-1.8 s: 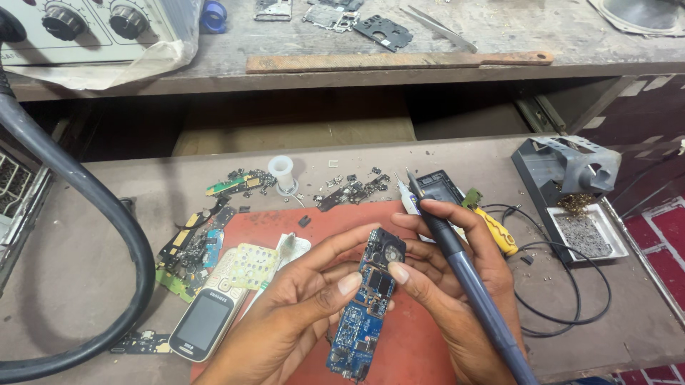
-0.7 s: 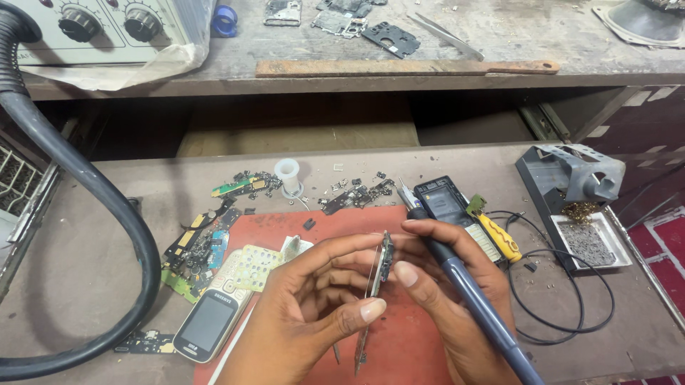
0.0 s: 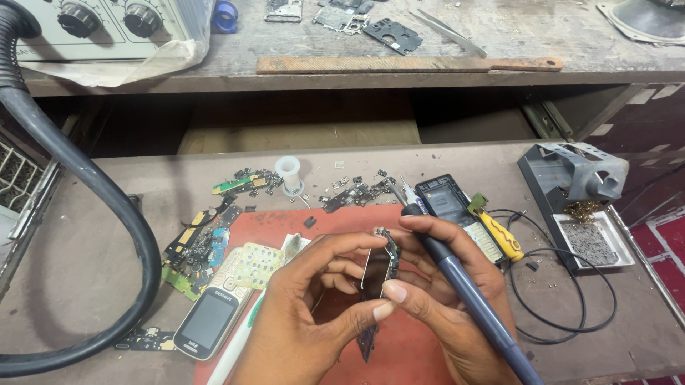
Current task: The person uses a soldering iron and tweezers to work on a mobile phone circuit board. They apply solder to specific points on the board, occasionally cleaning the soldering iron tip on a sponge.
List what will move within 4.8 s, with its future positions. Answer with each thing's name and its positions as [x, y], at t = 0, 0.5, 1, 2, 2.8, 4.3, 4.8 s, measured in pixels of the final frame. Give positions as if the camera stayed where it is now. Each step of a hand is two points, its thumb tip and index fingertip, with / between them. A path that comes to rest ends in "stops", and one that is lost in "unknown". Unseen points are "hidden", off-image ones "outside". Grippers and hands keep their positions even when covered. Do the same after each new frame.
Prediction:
blue phone circuit board with attached screen: [376, 287] [383, 280] [380, 274] [390, 268] [378, 266] [384, 269] [392, 268]
blue-grey soldering iron: [467, 287] [473, 284] [477, 281] [476, 277] [474, 273] [496, 270] [512, 265]
left hand: [391, 313]/[379, 244] [388, 297]/[378, 234] [397, 287]/[378, 223] [407, 286]/[408, 230] [387, 280]/[399, 234] [392, 324]/[371, 219] [387, 324]/[364, 236]
right hand: [391, 290]/[404, 224] [398, 295]/[416, 226] [402, 296]/[425, 226] [409, 294]/[436, 240] [401, 285]/[435, 233] [429, 282]/[461, 229] [451, 279]/[481, 218]

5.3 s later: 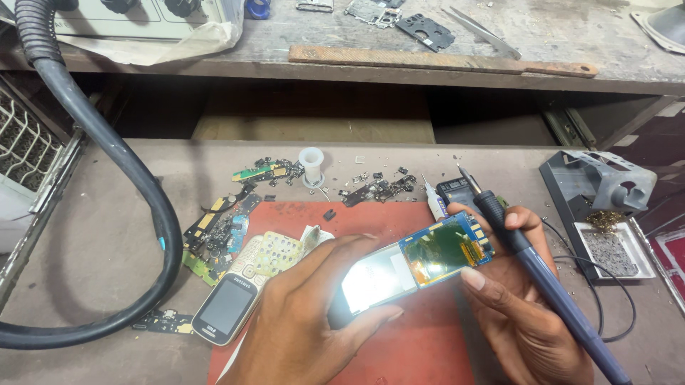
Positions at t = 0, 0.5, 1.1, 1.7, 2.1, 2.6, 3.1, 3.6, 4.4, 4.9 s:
blue phone circuit board with attached screen: [411, 267] [411, 264] [407, 268] [401, 272] [391, 281] [390, 263] stops
blue-grey soldering iron: [536, 272] [540, 275] [539, 275] [537, 276] [538, 288] [526, 292] [491, 291] [487, 289] [555, 305] [556, 304]
left hand: [391, 316]/[373, 244] [387, 306]/[373, 244] [387, 313]/[372, 259] [380, 316]/[363, 263] [371, 323]/[355, 266] [358, 299]/[357, 236] [349, 278]/[357, 216] [354, 270]/[364, 211] [352, 272]/[361, 236] [347, 276]/[360, 241]
right hand: [472, 280]/[508, 220] [470, 283]/[508, 223] [468, 280]/[503, 223] [466, 283]/[498, 220] [465, 277]/[497, 230] [446, 286]/[485, 233] [425, 291]/[454, 242] [422, 295]/[451, 248] [517, 258]/[492, 234] [536, 259]/[483, 242]

